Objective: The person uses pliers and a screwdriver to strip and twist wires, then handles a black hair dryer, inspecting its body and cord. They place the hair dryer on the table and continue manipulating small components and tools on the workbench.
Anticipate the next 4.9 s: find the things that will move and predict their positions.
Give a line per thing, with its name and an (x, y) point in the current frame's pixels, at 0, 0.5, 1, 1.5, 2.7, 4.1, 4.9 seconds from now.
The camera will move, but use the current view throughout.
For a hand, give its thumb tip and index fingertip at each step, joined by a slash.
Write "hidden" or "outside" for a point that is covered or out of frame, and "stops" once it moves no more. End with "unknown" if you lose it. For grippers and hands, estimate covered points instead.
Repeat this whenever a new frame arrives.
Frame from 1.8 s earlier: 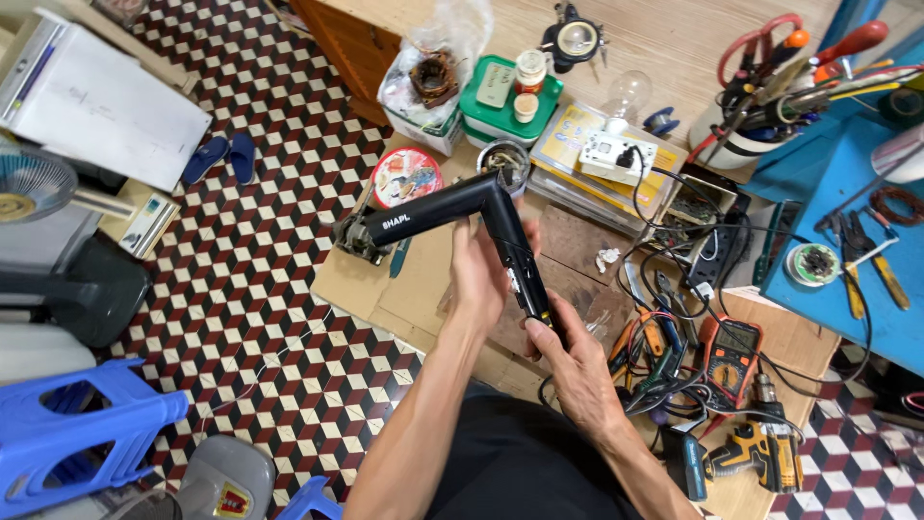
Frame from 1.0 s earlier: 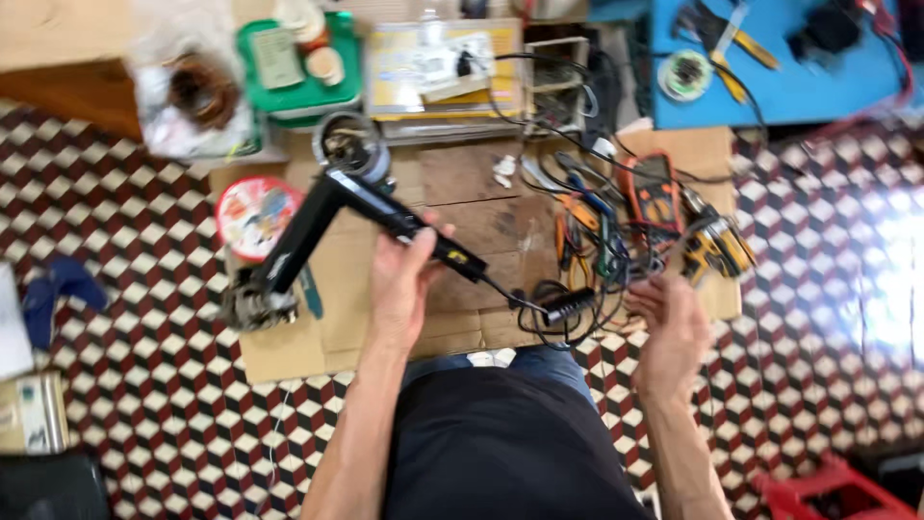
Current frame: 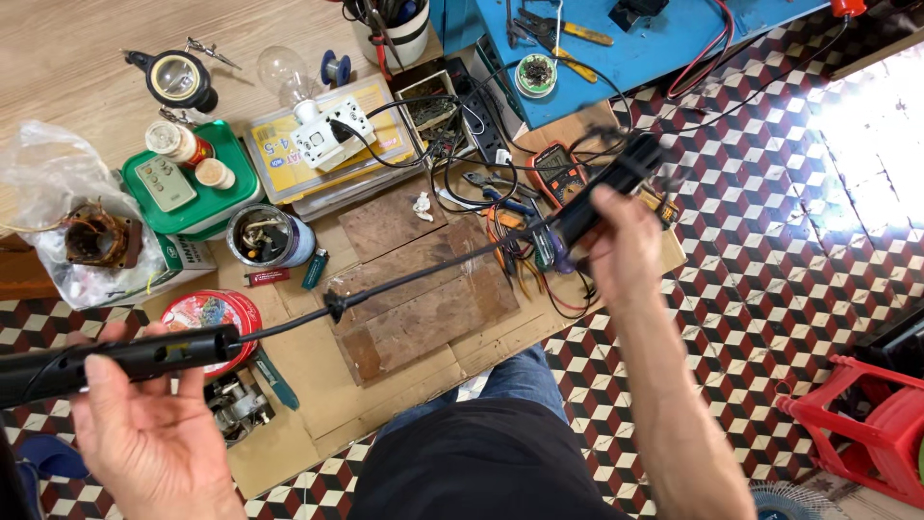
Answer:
black hair dryer: (43, 376) (232, 274) (306, 261) (309, 252) (344, 354) (417, 282) (381, 287)
black power cord with inline adapter: (603, 194) (593, 172) (565, 193) (562, 212) (565, 221) (565, 203) (565, 203)
small red and black screwdriver: hidden hidden hidden hidden hidden (507, 279) (446, 286)
left hand: (91, 369)/(90, 343) (332, 303)/(304, 280) (396, 264)/(371, 267) (399, 275)/(362, 262) (410, 346)/(396, 353) (411, 264)/(392, 248) (368, 323)/(348, 300)
right hand: (601, 194)/(598, 192) (585, 169)/(584, 179) (551, 285)/(542, 284) (502, 269)/(515, 271) (506, 265)/(518, 258) (504, 292)/(511, 281) (437, 292)/(447, 281)

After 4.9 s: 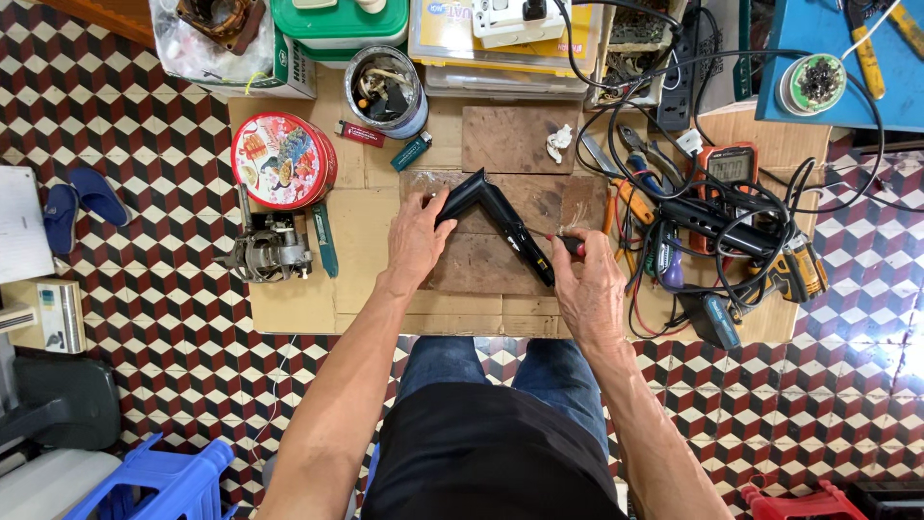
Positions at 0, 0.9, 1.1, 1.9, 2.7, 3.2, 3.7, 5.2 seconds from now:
black hair dryer: (485, 194) (485, 188) (487, 186) (487, 183) (536, 163) (536, 163) (536, 163) (493, 174)
small red and black screwdriver: (569, 243) hidden hidden hidden (604, 171) (606, 169) (649, 215) (566, 221)
left hand: (454, 224)/(446, 190) (456, 220)/(448, 185) (456, 219)/(448, 185) (461, 208)/(450, 173) (650, 126)/(653, 126) (693, 134)/(677, 121) (645, 223)/(659, 223) (537, 216)/(510, 212)
right hand: (556, 244)/(573, 237) (527, 228)/(551, 240) (525, 228)/(541, 231) (532, 225)/(539, 206) (737, 228)/(707, 212) (734, 248)/(703, 234) (782, 277)/(760, 266) (539, 219)/(547, 208)

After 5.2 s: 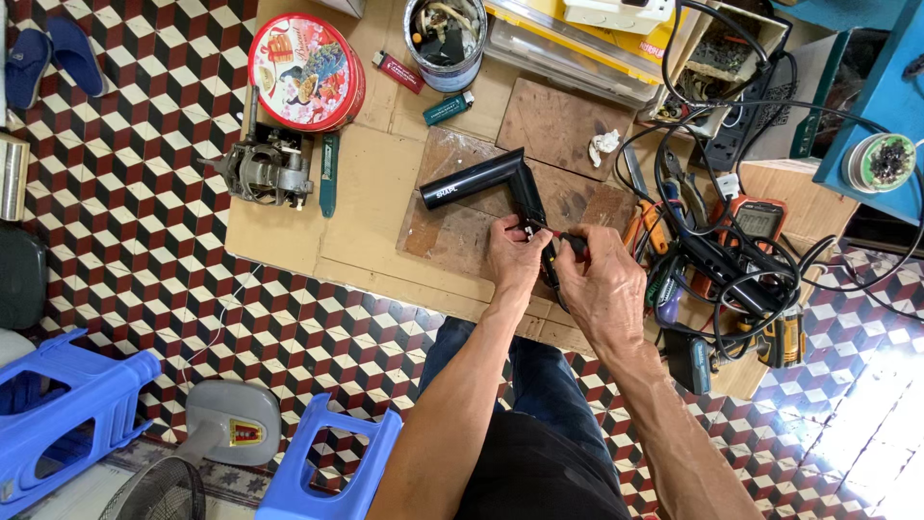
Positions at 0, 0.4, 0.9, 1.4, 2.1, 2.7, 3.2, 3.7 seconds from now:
black hair dryer: (517, 172) (499, 167) (548, 145) stops
small red and black screwdriver: (566, 240) (573, 222) (646, 231) (652, 211) stops
left hand: (548, 230)/(520, 217) (533, 229)/(504, 217) (629, 279)/(634, 246) (637, 252)/(625, 237) (575, 130)/(565, 121) (567, 116)/(563, 103) outside outside
right hand: (566, 244)/(578, 234) (590, 239)/(603, 223) (714, 297)/(725, 279) outside outside outside outside outside

